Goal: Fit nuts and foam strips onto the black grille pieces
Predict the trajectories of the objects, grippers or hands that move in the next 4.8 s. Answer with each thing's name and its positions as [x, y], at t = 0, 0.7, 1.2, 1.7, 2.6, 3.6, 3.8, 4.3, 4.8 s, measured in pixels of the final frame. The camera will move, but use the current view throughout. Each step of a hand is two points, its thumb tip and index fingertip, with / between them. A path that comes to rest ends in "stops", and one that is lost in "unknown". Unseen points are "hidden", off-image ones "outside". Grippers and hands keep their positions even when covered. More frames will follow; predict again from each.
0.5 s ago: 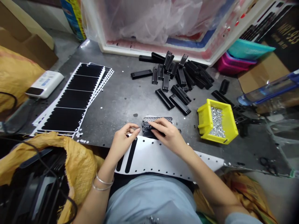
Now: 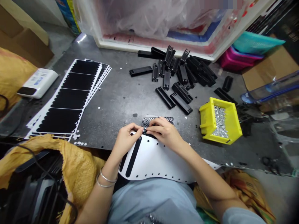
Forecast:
white backing sheet: [161, 161] [162, 161] [179, 165] [159, 161] [158, 158] [174, 174] [209, 187] hidden hidden
black foam strip: [134, 157] [132, 156] [139, 164] [154, 129] [151, 125] [158, 129] stops
black foam strip: [123, 162] [121, 162] [130, 172] [122, 166] [124, 159] [160, 156] [167, 163] [195, 188] [187, 161]
left hand: [143, 129]/[143, 131] [145, 128]/[142, 130] [144, 131]/[142, 129] [139, 127]/[139, 125] [143, 124]/[143, 126] [168, 165]/[172, 146] [178, 183]/[199, 185] outside/[209, 219] [195, 213]/[192, 163]
right hand: [148, 132]/[146, 131] [172, 129]/[167, 126] [150, 160]/[145, 150] [158, 133]/[155, 127] [156, 126]/[153, 124] [178, 165]/[176, 169] [190, 176]/[190, 183] unknown

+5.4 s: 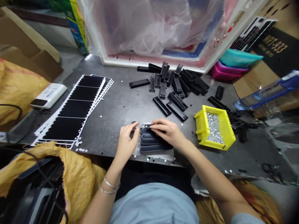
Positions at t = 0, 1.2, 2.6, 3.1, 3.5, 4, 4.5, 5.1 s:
black foam strip: [146, 126] [154, 126] hidden hidden hidden hidden hidden hidden
batch of black grille pieces: [154, 139] [154, 139] [134, 142] hidden hidden hidden hidden hidden
black grille piece: [162, 106] [162, 106] [162, 106] [162, 106] [159, 107] [150, 139] [157, 146] [156, 149]
black grille piece: [177, 111] [177, 111] [177, 111] [177, 111] [172, 105] [167, 125] [162, 130] [156, 144]
black grille piece: hidden hidden hidden [175, 105] [174, 100] [156, 116] [156, 116] [146, 120]
left hand: [137, 130]/[140, 124] [143, 125]/[143, 127] [143, 163]/[118, 136] unknown
right hand: [155, 130]/[150, 130] [164, 125]/[163, 127] unknown

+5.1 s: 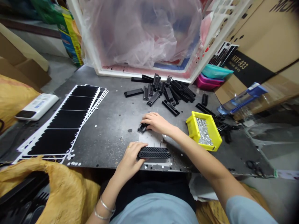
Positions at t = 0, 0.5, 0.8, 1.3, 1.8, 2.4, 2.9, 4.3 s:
black grille piece: [144, 126] [147, 131] [151, 146] [154, 147] stops
black grille piece: [171, 108] [171, 108] [171, 108] [160, 121] [163, 126] [163, 126] [163, 126] [156, 140]
black grille piece: [206, 111] [206, 111] [206, 111] [206, 111] [206, 111] [180, 105] [152, 126] [163, 125]
left hand: [145, 156]/[149, 146] [143, 156]/[144, 140] [143, 155]/[142, 135] [143, 156]/[146, 140] [144, 154]/[145, 140] [143, 155]/[146, 140] [145, 157]/[146, 142] [145, 138]/[145, 139]
right hand: [147, 126]/[142, 124] [146, 135]/[145, 129] [148, 139]/[150, 142] [163, 124]/[164, 121] [216, 118]/[215, 117] [182, 110]/[183, 106] [158, 122]/[155, 124] [168, 128]/[167, 125]

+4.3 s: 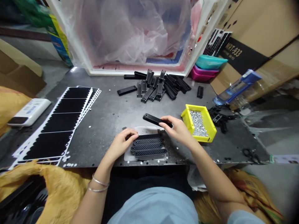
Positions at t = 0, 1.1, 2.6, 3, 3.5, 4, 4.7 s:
black grille piece: [150, 152] [150, 152] [159, 150] [156, 151] [152, 152] stops
black grille piece: [148, 147] [148, 147] [160, 143] [157, 144] [151, 144] [151, 140] [151, 140]
black grille piece: [148, 142] [148, 142] [156, 140] [154, 141] [151, 142] stops
black grille piece: [149, 136] [148, 133] [162, 132] [157, 134] [148, 134] [148, 130] [148, 130]
black grille piece: [156, 121] [146, 131] [156, 130] [154, 131] [148, 132] stops
pinch of silver nuts: hidden hidden hidden [195, 124] [175, 126] [148, 141] [149, 143]
left hand: [138, 136]/[139, 137] [135, 136]/[131, 122] [151, 154]/[151, 128] [146, 156]/[149, 129] [148, 157]/[133, 134] [150, 160]/[134, 133] [138, 136]/[139, 137]
right hand: [161, 123]/[160, 120] [154, 132]/[150, 129] [204, 121]/[199, 118] [193, 127]/[192, 128] [177, 128]/[173, 127] [152, 147]/[150, 145] [152, 140]/[152, 141]

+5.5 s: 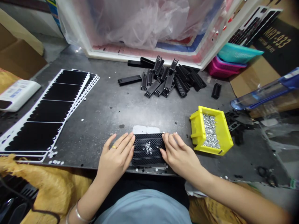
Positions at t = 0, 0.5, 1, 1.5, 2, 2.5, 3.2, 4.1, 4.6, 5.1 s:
left hand: [132, 147]/[139, 137] [133, 144]/[139, 139] [140, 147]/[149, 144] [134, 150]/[138, 145] [139, 154]/[145, 151] [133, 150]/[136, 149] [135, 152]/[139, 151] [133, 161]/[138, 159] [135, 165]/[138, 158] [135, 163]/[138, 159]
right hand: [163, 148]/[158, 138] [164, 142]/[160, 140] [164, 148]/[161, 144] [170, 154]/[166, 147] [168, 155]/[166, 149] [153, 153]/[153, 151] [170, 157]/[167, 153] [174, 155]/[170, 155] [170, 162]/[164, 156] [169, 162]/[167, 159]

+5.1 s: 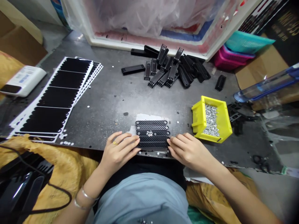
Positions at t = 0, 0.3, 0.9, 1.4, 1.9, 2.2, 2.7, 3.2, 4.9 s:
full sheet of black foam strips: [56, 97] [56, 97] [56, 97] [56, 97] [56, 97] [56, 97] [56, 97] [56, 97] [135, 157]
left hand: [138, 146]/[141, 142] [138, 146]/[140, 142] [142, 142]/[145, 139] [142, 140]/[143, 141] [138, 147]/[141, 147] [138, 150]/[141, 149] stops
right hand: [169, 146]/[167, 143] [168, 146]/[167, 139] [159, 136]/[157, 134] [170, 152]/[169, 145] [153, 145]/[144, 137] [154, 143]/[148, 140] [211, 127]/[208, 125] [191, 133]/[187, 127] [185, 138]/[176, 128]

